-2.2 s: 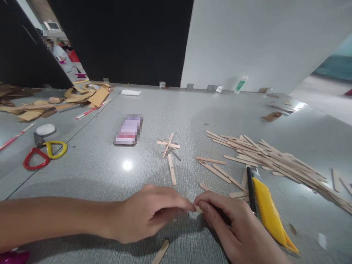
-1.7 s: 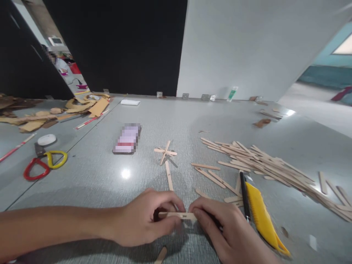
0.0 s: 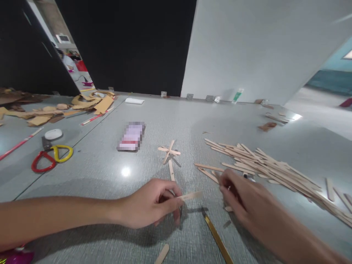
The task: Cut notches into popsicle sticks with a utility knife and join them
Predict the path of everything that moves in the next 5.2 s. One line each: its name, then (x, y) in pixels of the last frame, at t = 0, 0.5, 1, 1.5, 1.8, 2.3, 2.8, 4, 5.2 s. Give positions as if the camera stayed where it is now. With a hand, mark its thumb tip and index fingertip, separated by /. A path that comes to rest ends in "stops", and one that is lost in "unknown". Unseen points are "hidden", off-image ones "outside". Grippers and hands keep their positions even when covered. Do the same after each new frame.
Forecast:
notched popsicle stick: (184, 197) (183, 208) (181, 214) (180, 213) (182, 211) (186, 207) (187, 205) (190, 200) (190, 202)
notched popsicle stick: (221, 183) (206, 212) (202, 214) (200, 219) (203, 203) (215, 169) stops
left hand: (187, 199)/(179, 208) (186, 211)/(178, 226) (183, 217)/(177, 230) (182, 217)/(177, 228) (184, 213)/(178, 224) (191, 205)/(183, 212) (191, 210)/(186, 215) (189, 203)/(182, 212) (190, 204)/(180, 212)
right hand: (222, 188)/(226, 198) (201, 212)/(197, 212) (193, 213)/(190, 213) (194, 216)/(188, 222) (199, 198)/(199, 207) (191, 202)/(189, 214) (190, 197)/(194, 215) (188, 197)/(200, 189) (187, 200)/(208, 193)

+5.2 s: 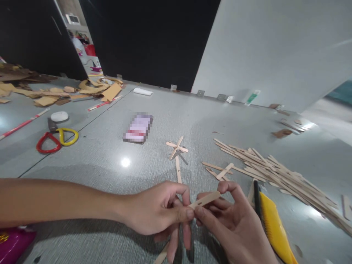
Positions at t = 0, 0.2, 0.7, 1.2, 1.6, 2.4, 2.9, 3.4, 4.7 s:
notched popsicle stick: (200, 203) (200, 205) (196, 201) (194, 202) (193, 203) (191, 197) (192, 200) (192, 202) (189, 193)
notched popsicle stick: (224, 172) (224, 172) (224, 172) (224, 172) (224, 172) (224, 172) (224, 172) (224, 172) (237, 163)
left hand: (201, 206)/(187, 212) (201, 209)/(190, 216) (195, 212)/(193, 216) (189, 218)/(190, 218) (188, 215)/(187, 218) (194, 204)/(186, 207) (195, 209)/(188, 213) (195, 211)/(187, 216) (192, 194)/(188, 209)
right hand: (198, 201)/(219, 196) (197, 203)/(218, 198) (206, 206)/(235, 199) (202, 213)/(211, 208) (199, 209)/(211, 199) (202, 205)/(198, 206) (202, 208)/(196, 213) (203, 211)/(193, 212) (241, 169)/(236, 175)

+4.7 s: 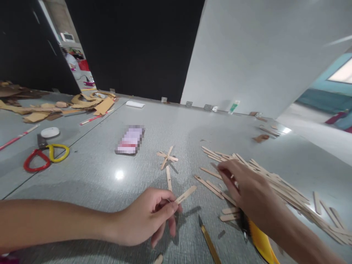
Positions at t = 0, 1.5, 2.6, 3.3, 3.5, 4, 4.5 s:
notched popsicle stick: (179, 200) (175, 186) (186, 204) (187, 200) (186, 199) (179, 202) (180, 207)
notched popsicle stick: (219, 169) (194, 197) (187, 204) (187, 201) (185, 199) (184, 199) (182, 205)
left hand: (181, 202)/(178, 216) (173, 186)/(175, 201) (182, 199)/(173, 210) (181, 196)/(176, 206) (181, 193)/(175, 205) (185, 203)/(185, 203) (186, 209)/(178, 211)
right hand: (222, 174)/(219, 180) (189, 197)/(189, 204) (183, 206)/(187, 194) (185, 206)/(185, 194) (181, 210)/(184, 194) (185, 205)/(187, 200) (186, 212)/(185, 207)

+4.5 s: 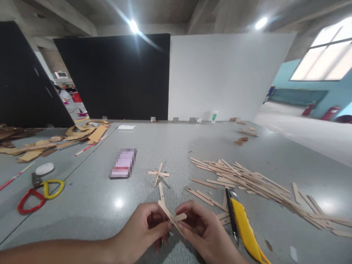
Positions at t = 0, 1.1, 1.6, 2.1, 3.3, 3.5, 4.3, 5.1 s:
notched popsicle stick: (173, 221) (174, 221) (184, 210) (182, 206) (168, 212) (168, 212) (168, 212) (172, 235)
notched popsicle stick: (171, 218) (171, 219) (185, 216) (179, 212) (223, 179) (221, 177) hidden (218, 186)
star of joined popsicle sticks: (159, 174) (159, 174) (162, 176) (165, 180) stops
notched popsicle stick: (161, 193) (161, 193) (170, 201) (172, 197) stops
left hand: (177, 222)/(172, 226) (178, 226)/(175, 228) (159, 185)/(159, 174) (159, 186)/(163, 180) (172, 212)/(172, 214) (171, 211)/(171, 213) (167, 195)/(171, 205) (176, 211)/(177, 231)
right hand: (174, 224)/(175, 219) (175, 218)/(176, 227) (185, 200)/(186, 200) (185, 201)/(193, 205) (221, 179)/(220, 174) (215, 184)/(213, 176) (220, 192)/(219, 202) (176, 229)/(176, 240)

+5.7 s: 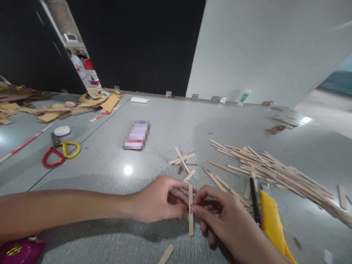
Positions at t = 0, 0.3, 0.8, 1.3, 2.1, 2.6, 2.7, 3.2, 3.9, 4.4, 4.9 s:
notched popsicle stick: (191, 210) (190, 210) (188, 211) (188, 210) (188, 209) (189, 208) (188, 208) (188, 208) (190, 199) (190, 195) (198, 193)
left hand: (188, 213)/(207, 208) (197, 218)/(199, 210) (202, 223)/(201, 214) (202, 217)/(205, 214) (200, 211)/(205, 210) (203, 211)/(204, 215) (203, 211)/(203, 216) (204, 214)/(203, 216) (197, 192)/(193, 202) (194, 194)/(191, 209) (196, 193)/(191, 210)
right hand: (190, 205)/(196, 212) (186, 205)/(193, 211) (186, 203)/(188, 213) (184, 205)/(189, 216) (185, 201)/(188, 212) (185, 203)/(187, 214) (185, 202)/(188, 213) (184, 203)/(187, 214) (188, 197)/(188, 205) (193, 202)/(192, 212) (197, 188)/(196, 208)

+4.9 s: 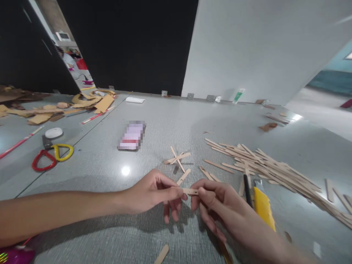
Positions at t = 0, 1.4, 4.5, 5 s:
notched popsicle stick: (193, 192) (187, 192) (176, 168) (176, 169)
left hand: (190, 193)/(186, 210) (188, 215)/(180, 225) (177, 178)/(178, 181) (176, 177)/(179, 181)
right hand: (192, 187)/(192, 207) (199, 202)/(198, 189) unknown

